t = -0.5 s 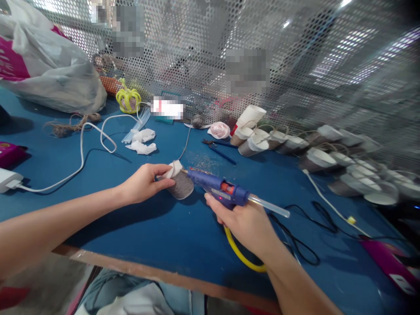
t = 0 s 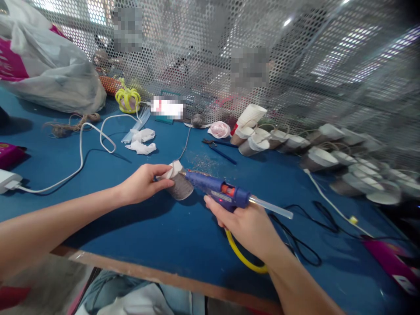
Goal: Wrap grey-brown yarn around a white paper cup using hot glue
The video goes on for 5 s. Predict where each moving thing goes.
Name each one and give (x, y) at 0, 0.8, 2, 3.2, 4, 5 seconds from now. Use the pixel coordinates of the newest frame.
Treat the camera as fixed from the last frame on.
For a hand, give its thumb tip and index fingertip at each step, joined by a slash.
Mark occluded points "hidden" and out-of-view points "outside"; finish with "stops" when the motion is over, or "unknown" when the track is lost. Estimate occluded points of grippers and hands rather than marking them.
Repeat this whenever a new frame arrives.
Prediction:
blue hot glue gun: (220, 190) (218, 190) (217, 194) (223, 184) (223, 187) (231, 180)
right hand: (209, 194)/(210, 206) (207, 196)/(211, 212) (208, 196)/(205, 203) (210, 192)/(223, 214) (209, 194)/(223, 216) (216, 188)/(220, 201)

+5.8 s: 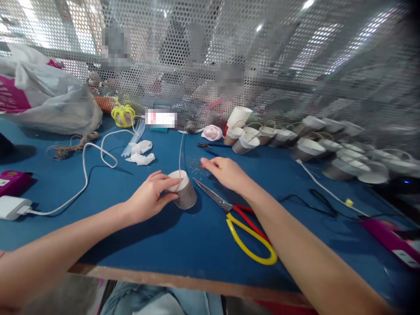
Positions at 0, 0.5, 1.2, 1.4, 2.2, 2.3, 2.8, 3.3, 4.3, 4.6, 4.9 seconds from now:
yarn-wrapped white paper cup: (184, 190) (183, 190) (184, 195) (187, 198) (192, 202) (193, 202) (193, 200) (191, 196) (184, 197) (192, 199) (192, 200)
grey-brown yarn: (180, 151) (201, 150) (204, 154) (203, 154) (198, 158) (198, 158) (195, 158) (197, 157) (190, 159) (189, 157) (178, 158)
left hand: (177, 195)/(183, 184) (177, 190)/(181, 180) (180, 191)/(183, 184) (182, 193)/(186, 186) (181, 200)/(189, 190) (181, 202)/(189, 191) (182, 203)/(188, 193) (182, 206)/(185, 195) (184, 195)/(184, 200) (183, 198)/(180, 205) (183, 198)/(180, 206)
right hand: (200, 160)/(205, 173) (198, 155)/(195, 162) (205, 162)/(203, 172) (205, 162)/(202, 172) (197, 170)/(195, 181) (195, 172)/(195, 182) (194, 172)/(194, 185) (196, 170)/(197, 181) (187, 177)/(188, 181) (187, 170)/(189, 174) (173, 151)/(174, 153)

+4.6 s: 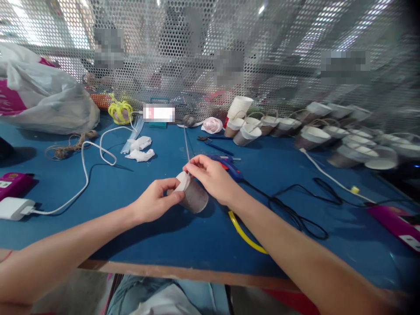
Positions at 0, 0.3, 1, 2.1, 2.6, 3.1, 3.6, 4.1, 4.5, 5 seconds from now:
yarn-wrapped white paper cup: (193, 193) (192, 194) (189, 190) (186, 188) stops
blue hot glue gun: (225, 164) (223, 162) (221, 160) (232, 155) (223, 183) (222, 189) (225, 190) (225, 191) (225, 191) (228, 185)
grey-brown yarn: (188, 151) (176, 152) (172, 149) stops
left hand: (184, 193)/(181, 200) (183, 193)/(181, 200) (182, 191)/(179, 198) (181, 195)/(183, 188) stops
right hand: (186, 164)/(188, 168) (171, 146)/(173, 147) (226, 162)/(228, 164) (221, 174)/(216, 169) (211, 195)/(226, 211) (211, 195)/(210, 199) (213, 194)/(212, 199) (214, 194)/(213, 200) (218, 194)/(214, 198) (220, 194)/(216, 197)

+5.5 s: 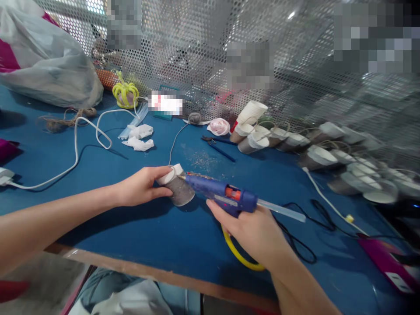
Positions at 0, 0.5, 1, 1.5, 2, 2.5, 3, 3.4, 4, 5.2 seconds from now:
blue hot glue gun: (223, 192) (225, 187) (225, 189) (226, 189) (224, 188) (226, 189) (224, 192) (219, 200) (213, 203) (228, 158)
right hand: (217, 204)/(209, 199) (217, 195)/(212, 203) (214, 196)/(217, 213) (213, 195)/(221, 216) (218, 205)/(207, 202) (211, 195)/(225, 217) (215, 200)/(210, 201) (210, 201)/(213, 209) (204, 205)/(210, 214) (220, 164)/(224, 171)

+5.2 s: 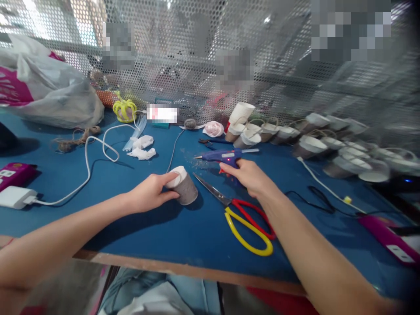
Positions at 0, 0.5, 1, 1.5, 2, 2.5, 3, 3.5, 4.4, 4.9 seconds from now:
yarn-wrapped white paper cup: (184, 186) (180, 184) (185, 187) (189, 194) (193, 196) (195, 197) (194, 195) (185, 198) stops
blue hot glue gun: (224, 157) (226, 160) (230, 164) (235, 169) stops
grey-brown yarn: (175, 146) (175, 146) (195, 154) (195, 160) (196, 163) (197, 159) stops
left hand: (178, 195)/(180, 186) (175, 194)/(182, 189) (180, 193)/(182, 183) (185, 200)/(185, 191) (185, 203)/(183, 197) (185, 205)/(183, 199) (184, 207)/(185, 197) (189, 199)/(184, 196) (185, 197)/(179, 199) (183, 199)/(181, 198)
right hand: (218, 164)/(223, 170) (194, 158)/(194, 165) (199, 160)/(195, 166) (204, 165)/(200, 172) (201, 168)/(199, 177) (198, 170)/(202, 180) (200, 169)/(200, 180) (190, 179)/(190, 184) stops

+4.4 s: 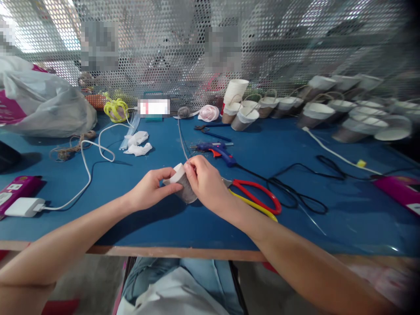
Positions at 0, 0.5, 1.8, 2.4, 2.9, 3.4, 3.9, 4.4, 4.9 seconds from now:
yarn-wrapped white paper cup: (185, 185) (184, 185) (181, 183) (185, 183) (184, 183) (185, 182) (178, 170) stops
blue hot glue gun: (219, 151) (219, 151) (219, 151) (219, 151) (219, 151) (217, 150) (215, 149) (207, 159) (204, 166)
grey-brown yarn: (183, 147) (183, 146) (177, 146) (177, 138) (161, 139) stops
left hand: (182, 185)/(176, 188) (180, 187)/(178, 186) (178, 182)/(179, 187) (179, 186)/(178, 194) (177, 185)/(171, 195) (178, 184)/(176, 193) (172, 172)/(171, 179) (172, 173)/(173, 174) (172, 175)/(178, 167)
right hand: (186, 164)/(188, 171) (185, 165)/(187, 171) (181, 168)/(184, 173) (176, 109)/(179, 110) (178, 133)/(183, 137) unknown

